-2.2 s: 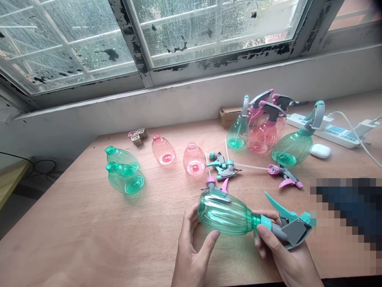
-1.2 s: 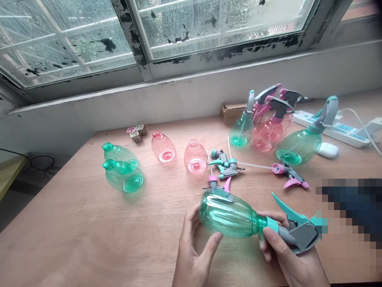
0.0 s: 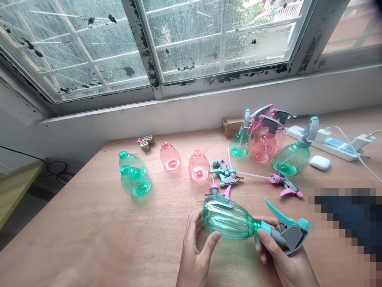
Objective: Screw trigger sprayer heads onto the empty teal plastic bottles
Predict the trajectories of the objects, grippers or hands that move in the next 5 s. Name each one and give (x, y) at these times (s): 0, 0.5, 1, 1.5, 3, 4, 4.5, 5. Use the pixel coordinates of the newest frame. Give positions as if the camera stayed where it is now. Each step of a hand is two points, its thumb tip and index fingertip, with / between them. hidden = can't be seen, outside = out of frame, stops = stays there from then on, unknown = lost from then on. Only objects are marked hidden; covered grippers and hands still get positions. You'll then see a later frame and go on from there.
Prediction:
left hand: (216, 229)/(206, 209) (219, 233)/(209, 213) (221, 230)/(213, 208) (225, 236)/(208, 209) (223, 233)/(207, 207) (223, 234)/(207, 208) (226, 239)/(207, 210) (219, 228)/(210, 211)
right hand: (257, 228)/(256, 222) (259, 227)/(256, 222) (258, 227)/(256, 227) stops

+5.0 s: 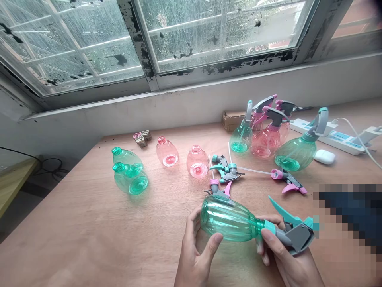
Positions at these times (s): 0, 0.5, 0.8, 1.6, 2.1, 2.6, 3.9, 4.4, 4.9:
teal and grey trigger sprayer head: (295, 234) (295, 234) (296, 234) (298, 235) (294, 233) (287, 232) (291, 234) (287, 234) (291, 237)
left hand: (219, 229)/(209, 209) (219, 229)/(208, 210) (219, 229)/(208, 209) (218, 229)/(206, 209) (221, 235)/(201, 203) (224, 235)/(206, 208) (220, 235)/(206, 209) (223, 238)/(207, 203) (220, 238)/(207, 209)
right hand: (260, 227)/(258, 225) (259, 227)/(257, 224) (260, 227)/(259, 225) (263, 230)/(258, 225) (260, 226)/(258, 224) (254, 227)/(257, 229) (255, 229)/(259, 234) (253, 228)/(257, 237) unknown

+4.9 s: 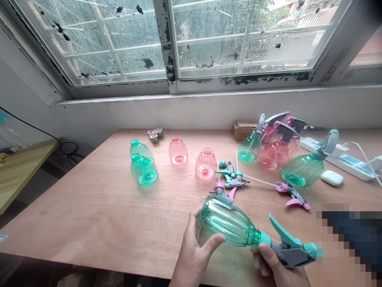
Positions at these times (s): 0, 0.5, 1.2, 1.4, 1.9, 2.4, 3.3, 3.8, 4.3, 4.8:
teal plastic bottle: (227, 222) (231, 220) (224, 216) (217, 218) (210, 220) (224, 195) (250, 162) (249, 162) (256, 163) (256, 163)
teal and grey trigger sprayer head: (291, 244) (295, 246) (284, 248) (271, 262) (262, 256) (280, 205) (255, 135) (254, 134) (264, 138) (264, 138)
teal plastic bottle: (144, 170) (144, 170) (144, 170) (144, 170) (144, 170) (144, 170) (144, 170) (144, 170) (152, 179) (175, 187)
left hand: (223, 233)/(212, 207) (227, 237)/(212, 208) (221, 230)/(206, 202) (215, 231)/(201, 206) (201, 217)/(195, 214) (194, 215)/(190, 202) (198, 215)/(188, 196) (138, 167)/(128, 152) (158, 175)/(150, 162) (173, 207)/(182, 183)

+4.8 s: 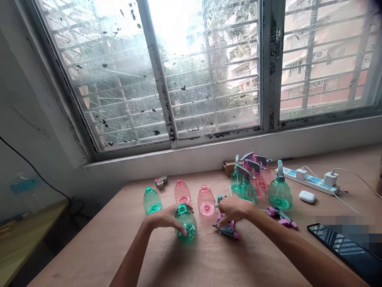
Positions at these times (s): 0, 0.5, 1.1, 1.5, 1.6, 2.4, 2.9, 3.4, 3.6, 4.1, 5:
teal plastic bottle: (186, 225) (194, 218) (195, 215) (197, 216) (197, 215) (203, 217) (216, 243) (219, 275) (222, 277) (218, 280) (214, 266)
teal and grey trigger sprayer head: (222, 203) (224, 203) (233, 171) (248, 184) (251, 184) (239, 201) (240, 211) (243, 221) (244, 222) (241, 229) (243, 235)
left hand: (187, 235)/(192, 215) (199, 227)/(203, 219) (199, 214)/(205, 212) (201, 212)/(206, 211) (201, 212)/(206, 211) (209, 216)/(213, 212) (223, 259)/(218, 221) (219, 276)/(215, 231) (217, 267)/(210, 230) outside/(199, 244) (215, 280)/(197, 238)
right hand: (218, 224)/(225, 218) (220, 206)/(217, 200) (225, 172)/(225, 174) (242, 186)/(242, 188) (245, 188)/(244, 189) (227, 197)/(231, 197) (232, 216)/(231, 216) (237, 231)/(236, 246) (236, 231)/(235, 246) (230, 249)/(234, 251) (230, 250)/(230, 250)

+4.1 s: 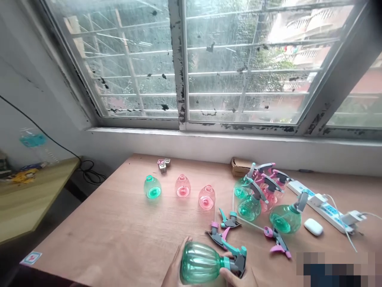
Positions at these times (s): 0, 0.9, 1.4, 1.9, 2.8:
left hand: outside/(190, 237) outside/(190, 237) (198, 281)/(189, 237) (199, 273)/(189, 233) (199, 270)/(190, 233)
right hand: (220, 269)/(222, 260) (219, 265)/(218, 256) (223, 264)/(222, 257) (223, 262)/(223, 253) (226, 269)/(228, 263)

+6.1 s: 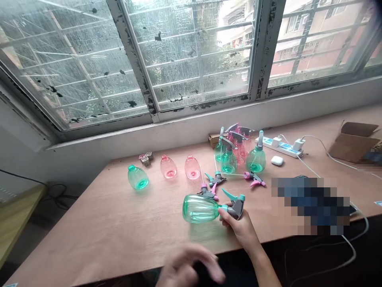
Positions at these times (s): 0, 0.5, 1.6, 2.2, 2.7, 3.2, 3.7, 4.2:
teal plastic bottle: (200, 209) (201, 206) (198, 208) (202, 206) (205, 202) (203, 204) (199, 207) (199, 206)
left hand: (165, 242)/(182, 237) (200, 208)/(194, 204) (198, 214)/(185, 202) (205, 216)/(187, 201) (206, 214)/(192, 200) (203, 211)/(191, 203) (200, 208)/(189, 203) (201, 210)/(189, 200)

